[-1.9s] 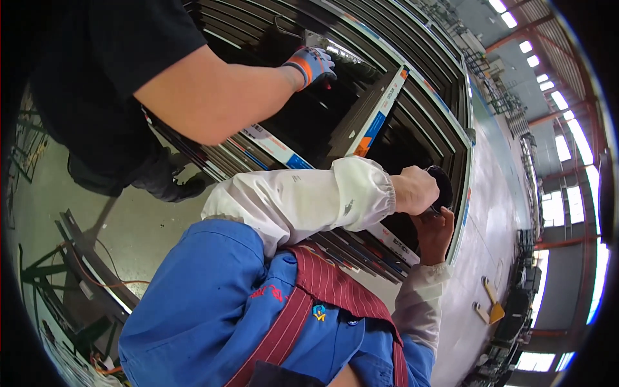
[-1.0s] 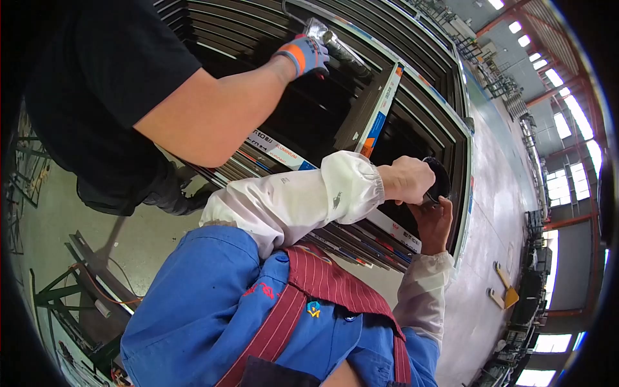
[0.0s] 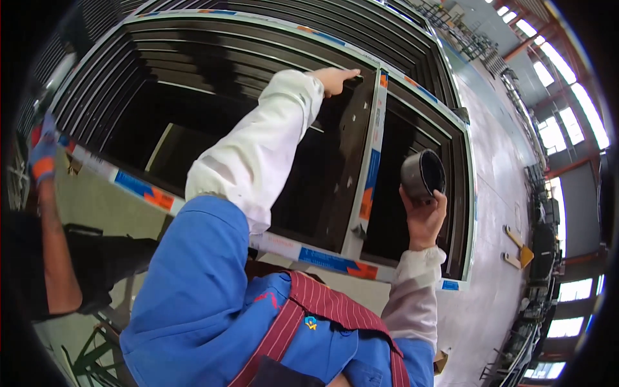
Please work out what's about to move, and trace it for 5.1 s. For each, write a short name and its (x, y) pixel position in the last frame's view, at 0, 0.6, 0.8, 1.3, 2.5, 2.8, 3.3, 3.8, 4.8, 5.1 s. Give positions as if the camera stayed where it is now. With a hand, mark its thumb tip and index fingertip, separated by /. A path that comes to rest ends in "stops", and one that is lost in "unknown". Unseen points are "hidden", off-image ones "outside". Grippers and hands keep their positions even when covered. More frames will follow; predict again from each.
steel cup of black paste: (423, 175) (426, 181) (428, 184) (425, 177) (412, 209) (413, 210) (413, 211) (412, 209) (409, 219) (413, 209)
left hand: (333, 85)/(355, 68) (354, 91)/(373, 70) (356, 93)/(378, 74) (353, 86)/(373, 73) (368, 80)/(366, 83) (367, 86)/(365, 89) (361, 86)/(361, 88) (367, 93)/(366, 94) (430, 201)/(427, 195) (362, 80)/(371, 76)
right hand: (436, 190)/(427, 177) (440, 198)/(433, 186) (440, 199)/(432, 187) (440, 194)/(426, 183) (425, 226)/(419, 213) (425, 226)/(418, 212) (424, 226)/(420, 213) (424, 225)/(419, 212) (429, 230)/(422, 215) (424, 226)/(417, 211)

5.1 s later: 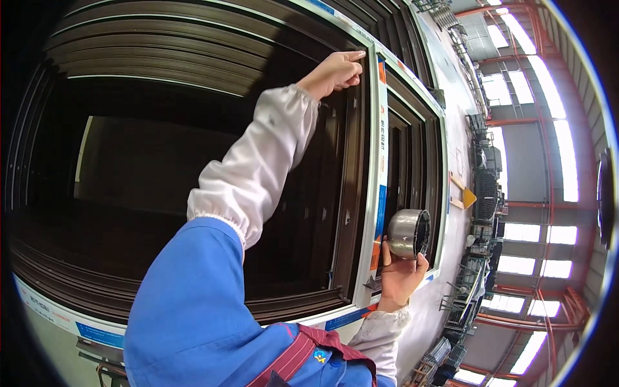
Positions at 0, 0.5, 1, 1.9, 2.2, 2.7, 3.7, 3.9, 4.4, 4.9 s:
steel cup of black paste: (408, 233) (409, 236) (408, 234) (414, 239) (419, 235) (419, 237) stops
left hand: (360, 71)/(369, 64) (366, 68)/(357, 70) (346, 60)/(356, 52) (444, 238)/(421, 230) (322, 94)/(339, 82) (326, 78)/(344, 60) (338, 78)/(338, 73) (335, 81)/(337, 78) (336, 81)/(332, 82) (329, 76)/(331, 72)

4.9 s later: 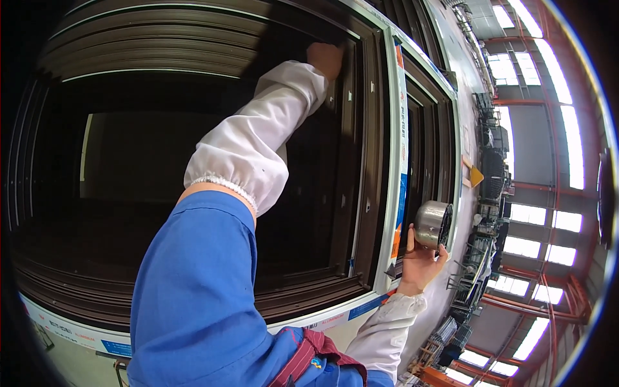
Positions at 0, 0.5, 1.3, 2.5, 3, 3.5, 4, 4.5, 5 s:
steel cup of black paste: (432, 224) (434, 225) (446, 246) (401, 347) (395, 356) (394, 357) stops
left hand: (338, 56)/(340, 52) (337, 51)/(336, 52) (501, 176)/(472, 164) (325, 262)/(365, 282) (322, 264)/(367, 284) (321, 273)/(364, 290) (333, 263)/(357, 269) (331, 270)/(360, 268) (322, 270)/(356, 281)
right hand: (442, 245)/(434, 225) (443, 245)/(434, 227) (458, 273)/(448, 249) (403, 372)/(402, 347) (394, 379)/(394, 356) unknown

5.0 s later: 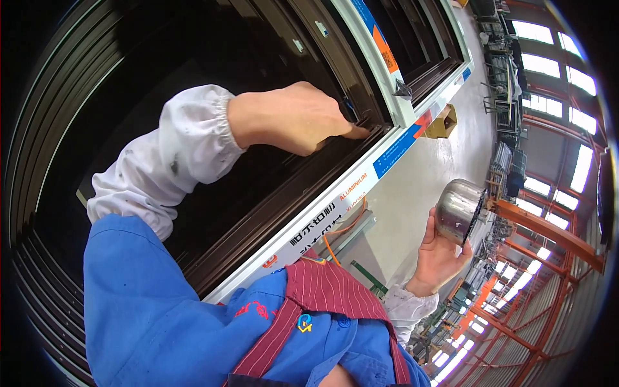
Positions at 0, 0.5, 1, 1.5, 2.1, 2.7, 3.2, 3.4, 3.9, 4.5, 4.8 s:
steel cup of black paste: (460, 211) (463, 212) (462, 210) (459, 207) (444, 174) (458, 163) (462, 170) (461, 171) (465, 172) (476, 176) (477, 180)
left hand: (318, 134)/(369, 127) (328, 120)/(357, 105) (324, 126)/(366, 118) (315, 131)/(363, 129) (490, 211)/(467, 158) (297, 120)/(338, 112) (297, 126)/(333, 117) (298, 122)/(335, 114) (300, 128)/(341, 125) (297, 127)/(358, 133) (294, 128)/(356, 137)
right hand: (467, 242)/(458, 210) (469, 243)/(460, 210) (468, 242)/(460, 209) (468, 242)/(459, 207) (475, 201)/(452, 159) (472, 202)/(455, 159) (472, 207)/(457, 167) (475, 206)/(461, 169) (473, 211)/(459, 167) (479, 214)/(461, 173) (480, 216)/(463, 175)

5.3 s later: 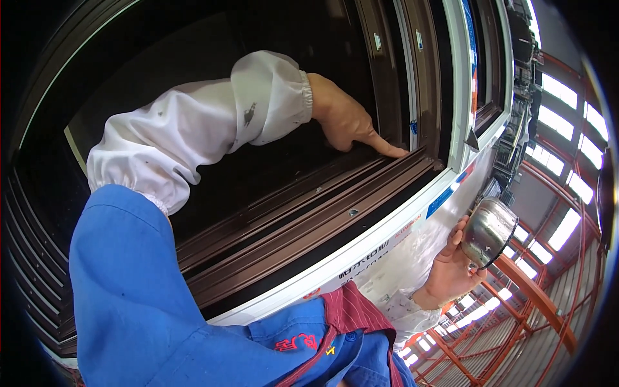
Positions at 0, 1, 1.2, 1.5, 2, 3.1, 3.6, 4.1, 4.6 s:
steel cup of black paste: (488, 232) (487, 239) (487, 238) (485, 240) (485, 231) (325, 118) outside outside outside
left hand: (342, 140)/(402, 157) (362, 128)/(398, 135) (355, 133)/(391, 140) (348, 132)/(389, 143) (357, 114)/(387, 119) outside outside/(80, 361) outside outside
right hand: (483, 268)/(477, 223) (481, 273)/(480, 230) (480, 272)/(480, 230) (478, 275)/(481, 233) (484, 266)/(484, 228) (458, 124)/(345, 112) outside/(86, 364) outside outside

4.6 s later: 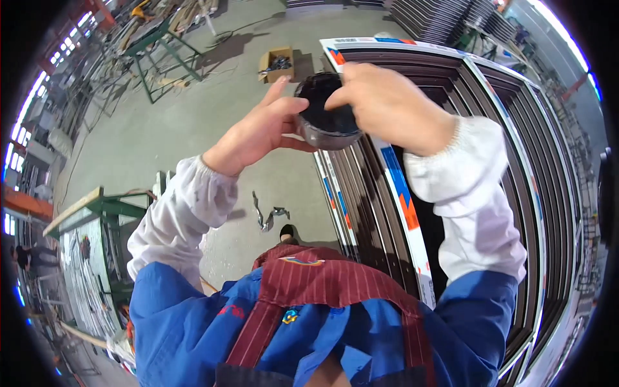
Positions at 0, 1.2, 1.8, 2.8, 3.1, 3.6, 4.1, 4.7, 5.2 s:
steel cup of black paste: (329, 111) (320, 16) (319, 11) (318, 15) (318, 17) (315, 19) (314, 20) (311, 19) (301, 22)
left hand: (302, 103)/(295, 84) (304, 3)/(313, 11) outside/(314, 6) (303, 1)/(313, 10) (303, 2)/(313, 11) (301, 4)/(310, 13) (300, 5)/(309, 14) (294, 6)/(305, 15) (290, 14)/(296, 16)
right hand: (359, 108)/(341, 107) (448, 88)/(446, 86) (448, 79)/(461, 67) (452, 77)/(458, 71) (454, 79)/(461, 73) (450, 83)/(460, 74) (454, 80)/(459, 72) (446, 82)/(453, 77) (314, 23)/(327, 27)

